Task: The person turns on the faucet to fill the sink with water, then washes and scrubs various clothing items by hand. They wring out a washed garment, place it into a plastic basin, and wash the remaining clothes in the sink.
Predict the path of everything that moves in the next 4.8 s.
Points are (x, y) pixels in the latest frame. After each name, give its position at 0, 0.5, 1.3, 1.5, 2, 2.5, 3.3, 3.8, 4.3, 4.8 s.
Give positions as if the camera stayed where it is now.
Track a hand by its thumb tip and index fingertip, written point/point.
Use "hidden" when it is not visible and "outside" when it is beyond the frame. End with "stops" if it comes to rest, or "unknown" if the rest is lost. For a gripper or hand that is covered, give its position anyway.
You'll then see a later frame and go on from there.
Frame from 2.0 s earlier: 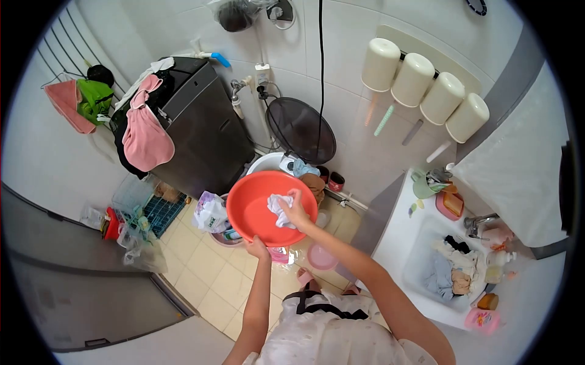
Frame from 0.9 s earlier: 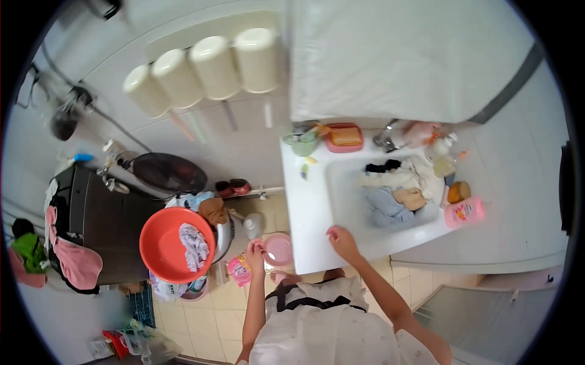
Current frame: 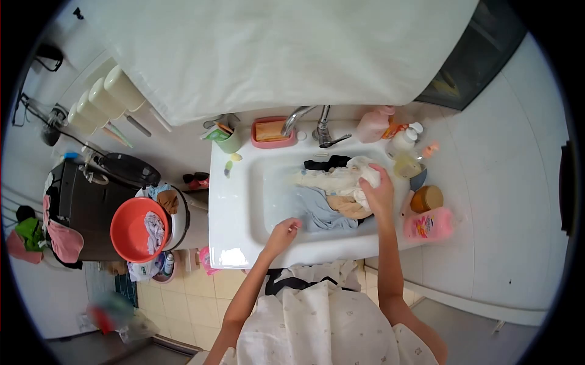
cream white garment: (364, 177) (337, 176) (288, 204) (285, 211) (290, 214) (296, 211) (306, 208) (299, 220) (282, 214) (291, 212)
left hand: (293, 228)/(298, 223) (308, 218)/(293, 189) (253, 221)/(250, 213) (241, 218)/(241, 212) (236, 216)/(234, 201) (289, 227)/(290, 217) (262, 206)/(261, 202) (250, 197)/(250, 194) (283, 204)/(283, 190) (286, 194)/(289, 181)
right hand: (363, 181)/(372, 168) (357, 179)/(373, 145) (318, 176)/(311, 175) (336, 180)/(327, 179) (349, 176)/(344, 171) (326, 211)/(321, 200) (349, 191)/(346, 185) (338, 189)/(330, 177) (290, 207)/(290, 194) (293, 196)/(293, 184)

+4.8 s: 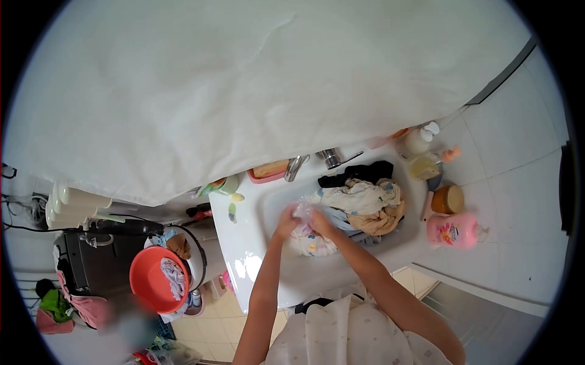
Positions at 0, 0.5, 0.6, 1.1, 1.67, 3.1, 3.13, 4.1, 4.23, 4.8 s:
cream white garment: (308, 235) (313, 250) (312, 252) (309, 261) (304, 250) (308, 252) (307, 252) (311, 259) (310, 250) (301, 237)
left hand: (301, 220)/(301, 205) (295, 251)/(290, 241) (291, 256)/(288, 247) (284, 270)/(279, 258) (297, 262)/(286, 250) (293, 256)/(293, 252) (292, 257)/(293, 253) (292, 261)/(291, 253) (292, 251)/(289, 243) (303, 228)/(296, 215)
right hand: (308, 221)/(305, 207) (318, 236)/(320, 229) (320, 243)/(323, 237) (328, 250)/(323, 244) (323, 262)/(317, 246) (320, 251)/(316, 239) (322, 252)/(317, 241) (328, 247)/(322, 237) (323, 233)/(320, 221) (307, 235)/(306, 221)

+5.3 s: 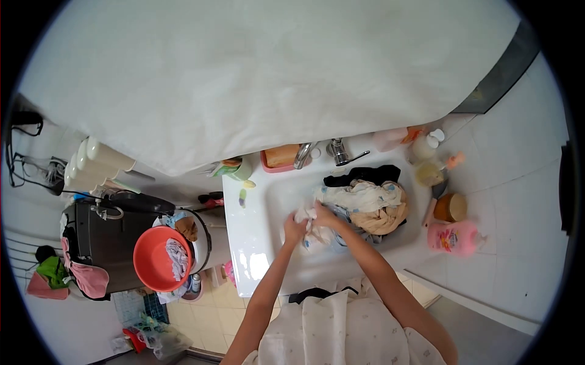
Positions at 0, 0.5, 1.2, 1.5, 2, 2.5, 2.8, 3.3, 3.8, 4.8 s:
cream white garment: (312, 228) (314, 247) (308, 248) (303, 228) (304, 233) (308, 232) (310, 225) (306, 216) (310, 226) (306, 215)
left hand: (305, 218)/(296, 211) (309, 257)/(301, 246) (295, 244)/(296, 236) (299, 227)/(294, 220) (306, 216)/(301, 211) (298, 209)/(300, 210) (310, 230)/(306, 223) (306, 228)/(304, 218) (305, 210)/(301, 205) (302, 239)/(302, 221)
right hand: (310, 221)/(313, 204) (324, 248)/(324, 236) (324, 239)/(322, 230) (314, 229)/(315, 216) (309, 220)/(308, 214) (314, 205)/(314, 200) (319, 232)/(318, 217) (311, 232)/(309, 214) (307, 209)/(310, 197) (314, 251)/(310, 225)

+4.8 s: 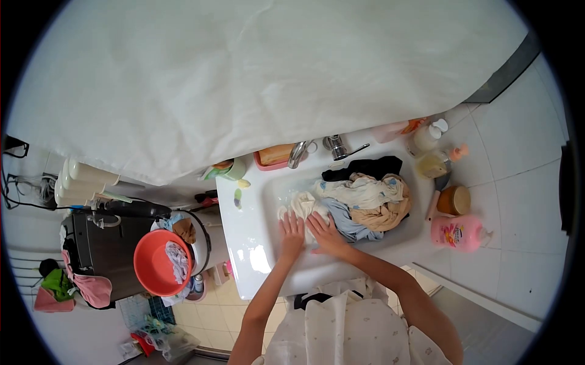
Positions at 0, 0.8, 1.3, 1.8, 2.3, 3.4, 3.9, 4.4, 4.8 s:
cream white garment: (304, 213) (305, 214) (306, 234) (310, 247) (303, 222) (308, 233) (311, 243) (293, 266) (303, 256)
left hand: (301, 237)/(301, 219) (302, 214)/(297, 202) (308, 246)/(293, 236) (302, 254)/(298, 253) (307, 226)/(302, 221) (284, 236)/(282, 222) (291, 246)/(284, 238) (309, 255)/(300, 247) (298, 258)/(292, 247)
right hand: (314, 249)/(309, 223) (309, 220)/(308, 202) (318, 241)/(317, 223) (322, 258)/(322, 247) (314, 226)/(319, 216) (323, 214)/(325, 213) (334, 227)/(335, 224) (298, 280)/(289, 274) (337, 264)/(335, 221)

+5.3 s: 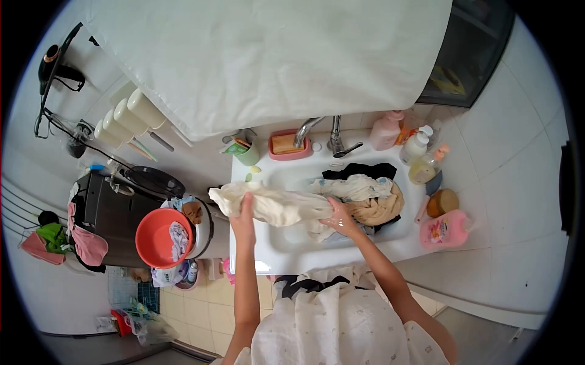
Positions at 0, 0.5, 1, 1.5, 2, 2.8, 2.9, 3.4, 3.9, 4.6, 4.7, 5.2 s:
cream white garment: (277, 206) (307, 220) (300, 223) (297, 210) (300, 211) (291, 217) (290, 214) (295, 209) (290, 215) (293, 204) (294, 204) (298, 221)
left hand: (248, 195)/(246, 189) (296, 218)/(312, 224) (283, 212)/(297, 204) (297, 202)/(299, 196) (298, 213)/(302, 202) (288, 206)/(288, 204) (292, 207)/(288, 202) (293, 207)/(302, 205) (290, 203)/(291, 202) (296, 203)/(293, 192) (296, 204)/(295, 195) (292, 214)/(304, 214)
right hand: (319, 221)/(323, 199) (314, 213)/(303, 194) (302, 235)/(311, 216) (314, 231)/(322, 203) (304, 244)/(303, 225) (307, 239)/(315, 207) (306, 239)/(312, 213) (303, 244)/(302, 233) (313, 238)/(316, 210) (300, 238)/(308, 218) (299, 240)/(308, 219) (328, 191)/(311, 195)

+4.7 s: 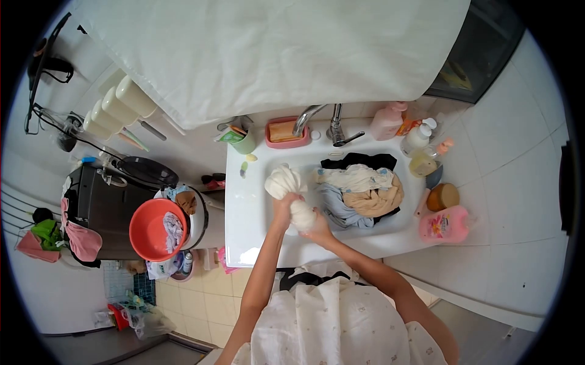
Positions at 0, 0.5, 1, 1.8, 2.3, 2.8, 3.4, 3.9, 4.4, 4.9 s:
cream white garment: (292, 194) (296, 211) (300, 223) (306, 223) (308, 225) (308, 237) (200, 234) (168, 232) (170, 228) (170, 228)
left hand: (294, 196)/(293, 185) (290, 206)/(303, 206) (303, 209)/(311, 211) (314, 216)/(296, 207) (315, 217)/(297, 208) (306, 233)/(289, 222) (168, 238)/(175, 235) (182, 261)/(188, 260) (173, 254)/(180, 250) (177, 243)/(187, 242)
right hand: (297, 232)/(307, 210) (327, 182)/(310, 185) (301, 192)/(305, 182) (321, 185)/(310, 191) (315, 186)/(308, 189) (301, 201)/(297, 210) (179, 247)/(177, 230) (166, 245)/(167, 239) (196, 251)/(198, 252) (216, 236)/(216, 234)

